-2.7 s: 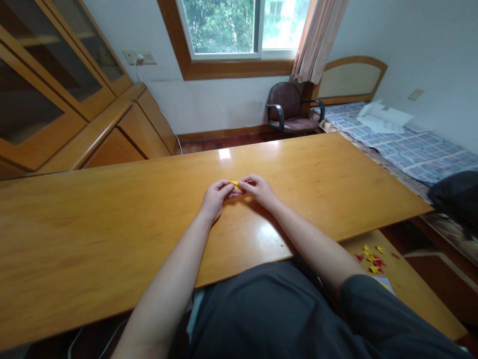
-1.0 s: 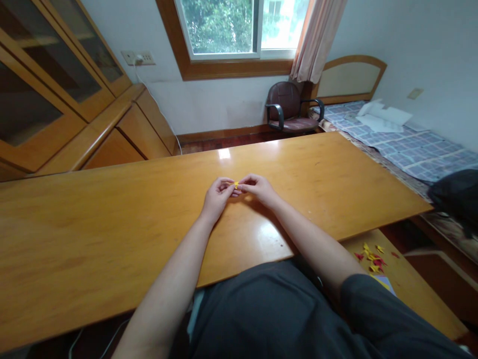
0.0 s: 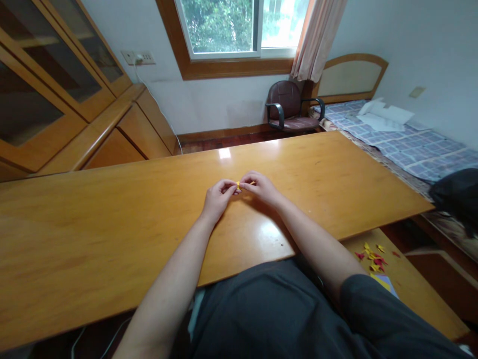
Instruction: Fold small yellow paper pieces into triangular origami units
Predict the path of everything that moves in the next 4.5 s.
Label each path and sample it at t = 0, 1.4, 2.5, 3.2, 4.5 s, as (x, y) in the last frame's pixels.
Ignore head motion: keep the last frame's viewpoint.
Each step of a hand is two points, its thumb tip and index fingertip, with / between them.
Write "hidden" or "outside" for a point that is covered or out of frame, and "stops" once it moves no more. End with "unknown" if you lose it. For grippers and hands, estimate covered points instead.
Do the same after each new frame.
small folded yellow paper: (238, 184) (238, 182) (239, 187) (237, 182) (238, 195)
right hand: (240, 185)/(240, 187) (240, 186)/(241, 180) (240, 182)/(240, 177) (239, 185)/(241, 175) (239, 196)/(241, 187)

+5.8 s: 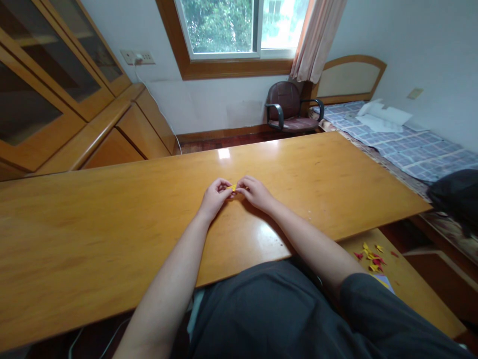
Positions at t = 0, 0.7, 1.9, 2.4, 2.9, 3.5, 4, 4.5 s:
left hand: (235, 190)/(229, 187) (236, 191)/(232, 189) (236, 190)/(231, 189) (237, 190)/(231, 189) (238, 190)/(233, 188) (234, 186)/(231, 188) (239, 190)/(236, 193) (240, 193)/(236, 195)

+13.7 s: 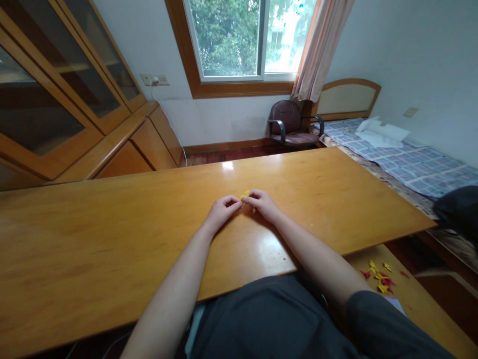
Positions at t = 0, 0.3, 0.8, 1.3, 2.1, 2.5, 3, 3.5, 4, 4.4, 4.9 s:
left hand: (243, 205)/(241, 207) (239, 199)/(237, 199) (234, 197)/(235, 196) (237, 198)/(238, 198) (239, 200)/(235, 197) (240, 201)/(236, 198) (239, 201)/(234, 198) (240, 201)/(235, 198) (241, 200)/(236, 197) (241, 201)/(239, 201) (239, 198)/(238, 197)
right hand: (243, 199)/(248, 204) (243, 198)/(244, 198) (242, 199)/(241, 189) (242, 198)/(242, 197) (242, 201)/(241, 201) (243, 202)/(241, 202) (244, 200)/(242, 199) (244, 201)/(242, 201) (244, 199)/(243, 201) (244, 197)/(243, 198) (244, 194)/(244, 194)

